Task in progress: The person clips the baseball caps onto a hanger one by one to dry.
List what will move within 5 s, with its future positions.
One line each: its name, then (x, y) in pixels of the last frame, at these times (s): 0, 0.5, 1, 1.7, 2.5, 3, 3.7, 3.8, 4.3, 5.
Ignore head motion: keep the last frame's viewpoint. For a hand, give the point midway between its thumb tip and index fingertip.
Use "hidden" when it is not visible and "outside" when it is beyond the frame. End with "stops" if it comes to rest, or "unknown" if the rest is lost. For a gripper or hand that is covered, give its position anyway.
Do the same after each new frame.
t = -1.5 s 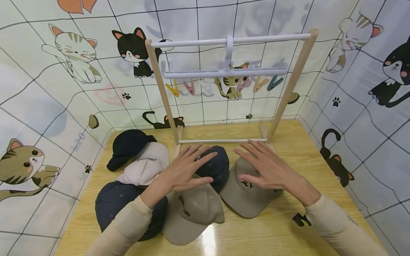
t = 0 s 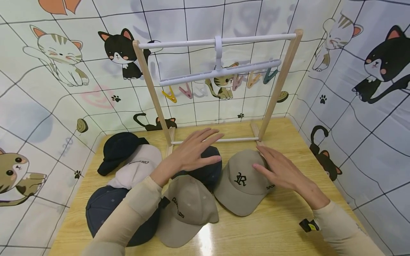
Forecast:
khaki cap with black monogram: (243, 183) (243, 183) (243, 183) (243, 183) (243, 183) (243, 183) (243, 183) (243, 183) (243, 183) (261, 175)
left hand: (224, 146) (232, 139) (241, 128) (255, 114) (262, 102) (266, 93) (270, 82) (271, 82) (283, 84) (277, 86)
right hand: (259, 155) (258, 155) (258, 155) (259, 160) (260, 163) (261, 164) (261, 165) (261, 165) (261, 164) (266, 155)

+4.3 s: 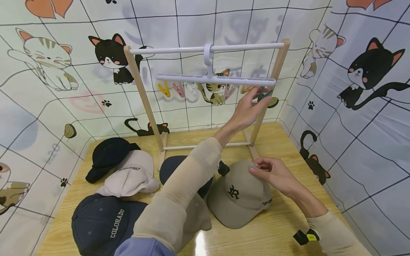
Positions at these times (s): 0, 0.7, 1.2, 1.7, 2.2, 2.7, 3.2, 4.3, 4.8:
khaki cap with black monogram: (239, 193) (251, 181) (251, 171) (250, 159) (250, 153) (249, 150) (248, 151) (249, 148) (250, 147)
white hanger with colored clips: (213, 80) (210, 81) (209, 80) (209, 81) (207, 81) (205, 81) (202, 83) stops
left hand: (272, 91) (267, 92) (262, 96) (266, 100) (264, 106) (256, 109) (254, 105) stops
right hand: (253, 169) (257, 160) (258, 145) (257, 132) (256, 127) (254, 125) (251, 125) (253, 121) (256, 119)

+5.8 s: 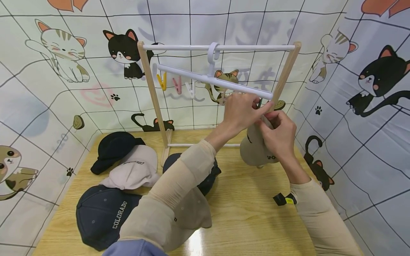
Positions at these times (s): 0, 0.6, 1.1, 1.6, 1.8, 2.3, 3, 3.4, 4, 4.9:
khaki cap with black monogram: (256, 146) (254, 146) (251, 146) (250, 148) (249, 149) (247, 150) (242, 150) (236, 154) stops
navy Colorado cap: (208, 178) (208, 178) (208, 178) (208, 178) (208, 178) (208, 178) (208, 178) (208, 178) (208, 178) (189, 179)
left hand: (264, 107) (259, 107) (240, 122) (228, 144) (226, 151) (220, 160) (217, 163) (221, 165) stops
right hand: (264, 118) (261, 120) (257, 120) (254, 121) (253, 122) (251, 125) (250, 127) (243, 125) (235, 119) (239, 108)

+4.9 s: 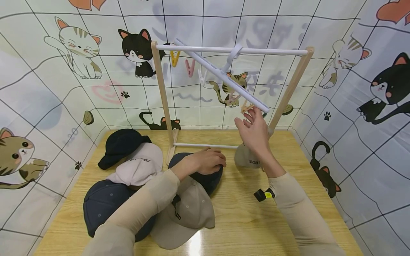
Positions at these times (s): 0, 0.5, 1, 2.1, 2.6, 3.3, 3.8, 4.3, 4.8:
navy Colorado cap: (202, 176) (204, 175) (214, 172) (221, 164) (224, 160) (228, 159) (230, 155) (235, 148) (241, 144)
white hanger with colored clips: (222, 75) (227, 78) (229, 79) (224, 80) (222, 80) (212, 82) (206, 83) stops
left hand: (226, 168) (226, 163) (232, 153) (232, 142) (229, 139) (229, 138) (229, 135) (233, 126) (237, 121)
right hand: (247, 110) (253, 107) (259, 105) (255, 100) (255, 99) (248, 97) (245, 94) (242, 97) (241, 98)

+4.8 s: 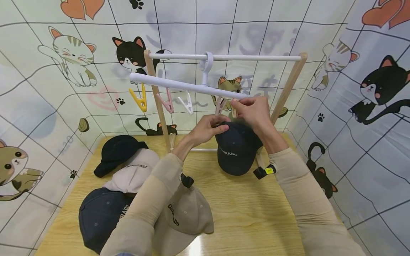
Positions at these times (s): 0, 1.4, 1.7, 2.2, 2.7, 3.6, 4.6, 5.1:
navy Colorado cap: (237, 148) (238, 145) (239, 145) (237, 145) (235, 143) (226, 143) stops
left hand: (232, 125) (231, 117) (230, 116) (230, 117) (229, 116) (220, 119) (202, 168) (200, 184)

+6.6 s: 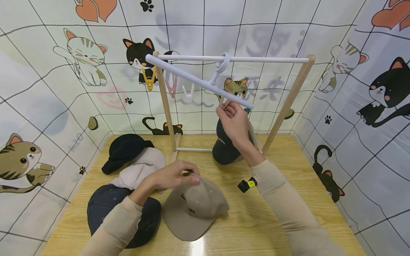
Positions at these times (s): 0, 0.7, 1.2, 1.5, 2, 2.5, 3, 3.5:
khaki Colorado cap: (194, 208) (204, 189) (207, 181) (207, 179) (213, 170) (218, 159) (218, 155) (219, 150)
left hand: (202, 182) (205, 172) (208, 164) (211, 158) (215, 148) (218, 138) (218, 130) (217, 123)

